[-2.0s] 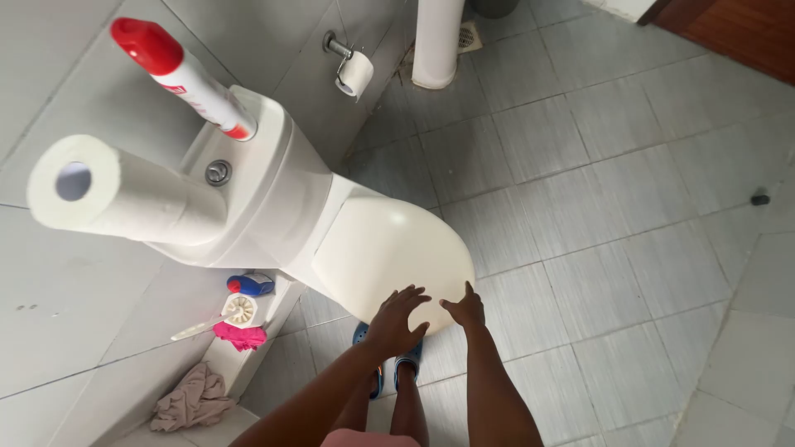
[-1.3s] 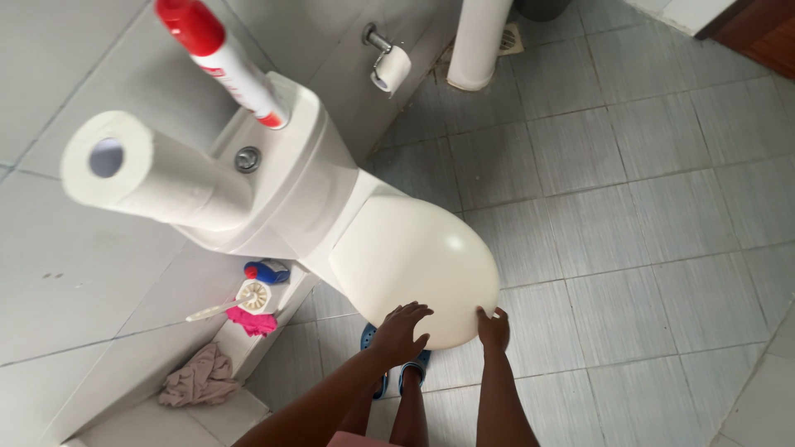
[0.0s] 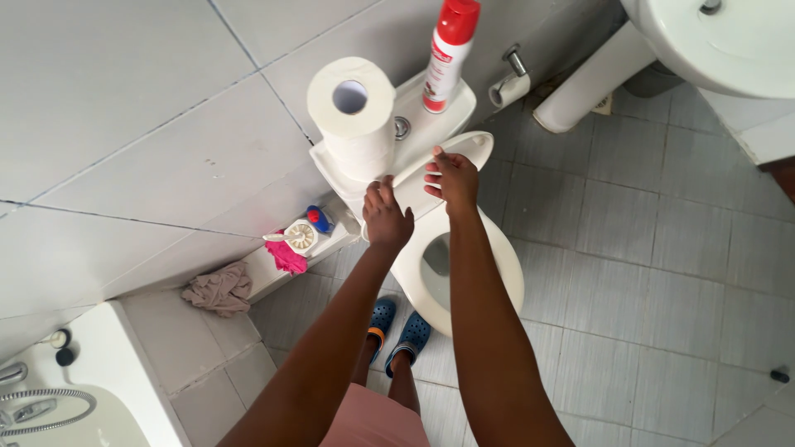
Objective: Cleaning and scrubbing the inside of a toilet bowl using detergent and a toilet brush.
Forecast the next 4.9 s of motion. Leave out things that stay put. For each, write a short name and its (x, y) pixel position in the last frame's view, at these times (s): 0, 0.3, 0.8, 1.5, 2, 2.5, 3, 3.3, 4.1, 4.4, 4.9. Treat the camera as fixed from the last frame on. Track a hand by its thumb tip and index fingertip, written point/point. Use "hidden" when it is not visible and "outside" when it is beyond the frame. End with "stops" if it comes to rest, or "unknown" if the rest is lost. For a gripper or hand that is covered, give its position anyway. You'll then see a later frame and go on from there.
blue toilet cleaner bottle: (319, 220) (319, 220) (319, 220) (313, 220) (326, 278) (381, 307) (420, 310) (429, 310) (428, 297) (444, 309) (436, 315)
red bottle cap: (313, 216) (313, 216) (313, 216) hidden hidden hidden (454, 304) (469, 307) (489, 306) (471, 348) (477, 359)
left hand: (409, 211)/(388, 174) (386, 216)/(356, 188) (320, 274)/(311, 258) (304, 283)/(297, 270) (333, 291)/(307, 258) (393, 316)/(393, 293) (425, 332)/(423, 306) (432, 328)/(434, 303) (438, 319)/(435, 290) (449, 323)/(453, 296) (444, 327)/(451, 301)
right hand: (436, 148)/(436, 159) (417, 181)/(415, 195) (323, 269)/(329, 260) (312, 231)/(304, 217) (339, 286)/(324, 269) (413, 285)/(414, 304) (455, 293)/(454, 287) (462, 311)/(466, 299) (492, 309)/(491, 300) (480, 336)/(476, 332) (489, 344)/(482, 347)

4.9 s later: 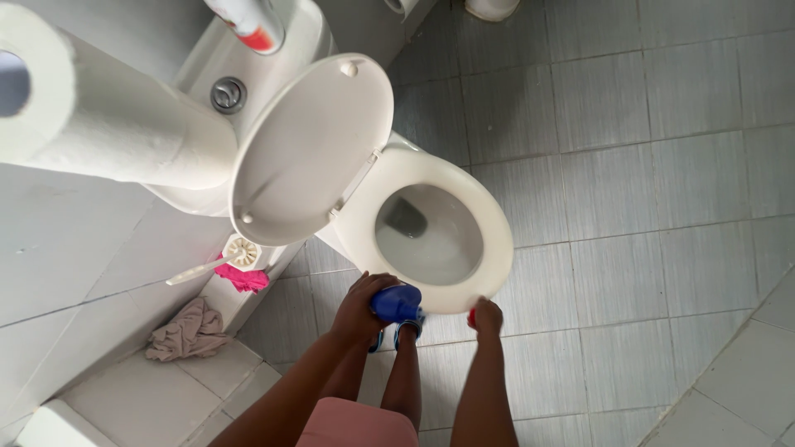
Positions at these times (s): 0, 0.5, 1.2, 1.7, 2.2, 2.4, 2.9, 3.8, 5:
white toilet seat: (429, 232) (385, 216) (329, 167) (329, 158) stops
blue toilet cleaner bottle: (394, 303) (370, 356) (334, 316) (370, 326) (413, 313) (397, 299) (431, 292) (438, 257) (442, 239)
red bottle cap: (473, 318) (422, 270) (295, 192) (394, 277) (417, 291) (425, 296) (400, 295) (359, 293) (352, 291)
left hand: (402, 319)/(399, 284) (388, 373)/(374, 335) (356, 327)/(336, 301) (383, 344)/(376, 306) (421, 347)/(412, 305) (418, 299)/(393, 289) (428, 288)/(403, 281) (376, 292)/(360, 284) (357, 291)/(357, 279)
right hand: (482, 296)/(476, 301) (395, 259)/(397, 272) (265, 180)/(286, 193) (393, 261)/(390, 262) (428, 291)/(422, 289) (425, 309)/(429, 289) (428, 306)/(437, 292) (431, 254)/(441, 259) (433, 231)/(439, 241)

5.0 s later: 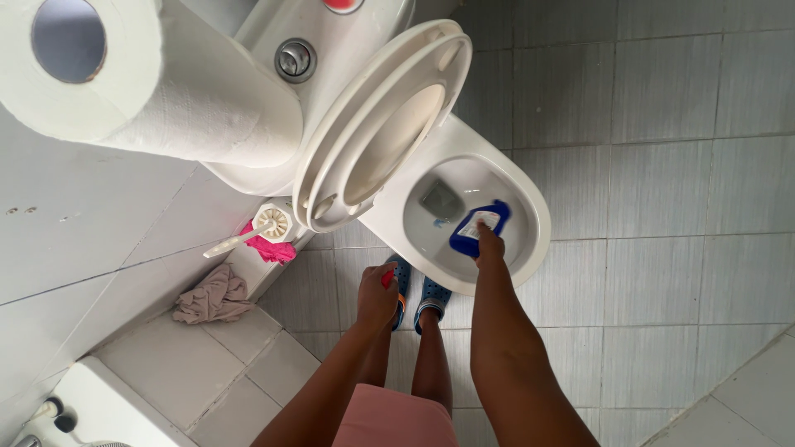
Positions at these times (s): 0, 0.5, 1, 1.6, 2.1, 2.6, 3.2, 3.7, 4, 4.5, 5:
blue toilet cleaner bottle: (479, 228) (442, 221) (447, 222) (457, 231) (473, 254) (479, 257) (476, 266) (479, 267) (482, 275) (466, 273) (457, 228)
red bottle cap: (388, 278) (377, 280) (375, 280) (376, 280) (379, 281) (379, 280) (377, 276) (374, 283) (374, 289) (378, 291) (354, 306)
left hand: (394, 278)/(393, 265) (384, 279)/(384, 265) (382, 280)/(382, 266) (384, 280)/(383, 268) (386, 282)/(385, 269) (386, 284)/(385, 270) (385, 275)/(374, 264) (387, 282)/(371, 276) (389, 286)/(371, 280) (393, 292)/(373, 282) (369, 309)/(352, 300)
right hand: (473, 220)/(475, 230) (453, 209)/(456, 216) (450, 213)/(455, 219) (455, 228)/(464, 233) (466, 251)/(480, 235) (476, 257)/(486, 237) (478, 264)/(489, 245) (475, 266)/(491, 256) (483, 272)/(495, 264) (462, 267)/(467, 271) (469, 214)/(459, 221)

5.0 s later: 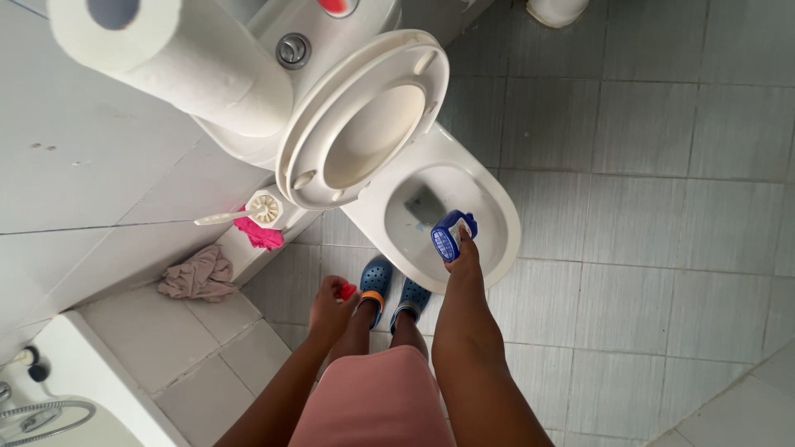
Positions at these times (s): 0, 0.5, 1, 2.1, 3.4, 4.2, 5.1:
blue toilet cleaner bottle: (452, 236) (455, 244) (429, 314) (434, 371) (434, 373) (396, 391) (380, 356)
red bottle cap: (347, 291) (366, 273) (389, 253) (358, 429) outside (349, 430) (367, 369)
left hand: (360, 294)/(345, 285) (378, 277)/(363, 269) (385, 245)/(382, 239) (380, 365)/(390, 336) (384, 394)/(392, 381) (385, 378)/(380, 333) (373, 357)/(361, 305)
right hand: (464, 223)/(454, 230) (468, 230)/(456, 236) (425, 323)/(440, 302) (437, 390)/(447, 337) (443, 383)/(445, 322) (398, 391)/(398, 318) (382, 357)/(386, 317)

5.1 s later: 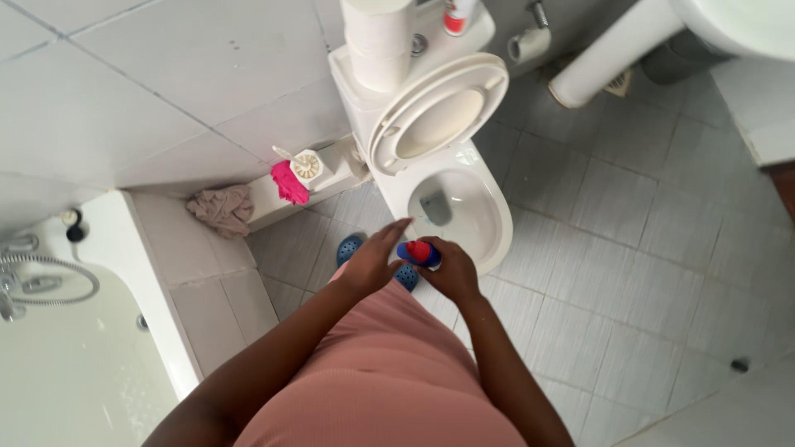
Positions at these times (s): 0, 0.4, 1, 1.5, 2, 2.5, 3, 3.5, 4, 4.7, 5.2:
blue toilet cleaner bottle: (419, 256) (378, 221) (342, 165) (333, 163) stops
red bottle cap: (419, 250) (378, 213) (338, 159) (330, 157) stops
white toilet brush with blue-tipped bristles: (297, 160) (297, 160) (297, 160) (297, 160) (297, 160) (293, 163) (309, 176) (378, 239) (424, 268) (503, 243) (508, 266)
white toilet brush holder: (309, 166) (309, 166) (309, 166) (309, 166) (309, 166) (302, 168) (311, 179) (371, 234) (412, 244) (453, 226) (475, 216)
left hand: (406, 263)/(412, 220) (356, 248)/(349, 215) (326, 240)/(313, 220) (324, 241)/(312, 226) (324, 247)/(313, 232) (319, 255)/(301, 249) (323, 258)/(308, 254) (349, 244)/(362, 258) (386, 231)/(390, 238) (423, 208)/(421, 216) (454, 226)/(441, 234)
right hand: (409, 268)/(419, 242) (379, 234)/(387, 217) (344, 177)/(350, 160) (334, 175)/(341, 157) (349, 204)/(366, 191) (308, 200)/(335, 171) (321, 211)/(346, 183) (367, 273)/(404, 241) (458, 277)/(444, 280) (485, 316)/(470, 306) (468, 305)/(466, 300)

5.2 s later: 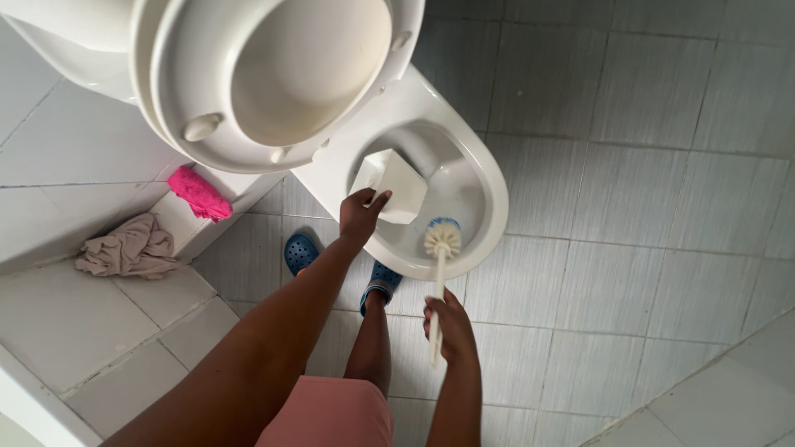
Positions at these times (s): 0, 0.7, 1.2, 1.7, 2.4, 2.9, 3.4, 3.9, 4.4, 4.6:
white toilet brush with blue-tipped bristles: (441, 267) (422, 247) (411, 258) (427, 239) (296, 253) (276, 239) (282, 237) (288, 239) (319, 276) (372, 270)
white toilet brush holder: (390, 187) (389, 181) (372, 190) (353, 205) (222, 226) (219, 209) (222, 202) (231, 204) (175, 189) (175, 189)
left hand: (389, 192)/(377, 207) (404, 220)/(393, 227) (395, 224)/(389, 222) (324, 218)/(345, 215) (248, 260)/(261, 246) (247, 241)/(256, 231) (261, 228)/(267, 220) (262, 228)/(269, 220) (282, 283)/(290, 282) (323, 275)/(325, 272)
right hand: (427, 299)/(429, 285) (406, 283)/(421, 263) (409, 276)/(418, 262) (433, 295)/(416, 277) (352, 307)/(343, 302) (335, 285)/(332, 279) (341, 283)/(338, 278) (344, 282)/(345, 277) (375, 319)/(376, 308) (414, 332)/(416, 320)

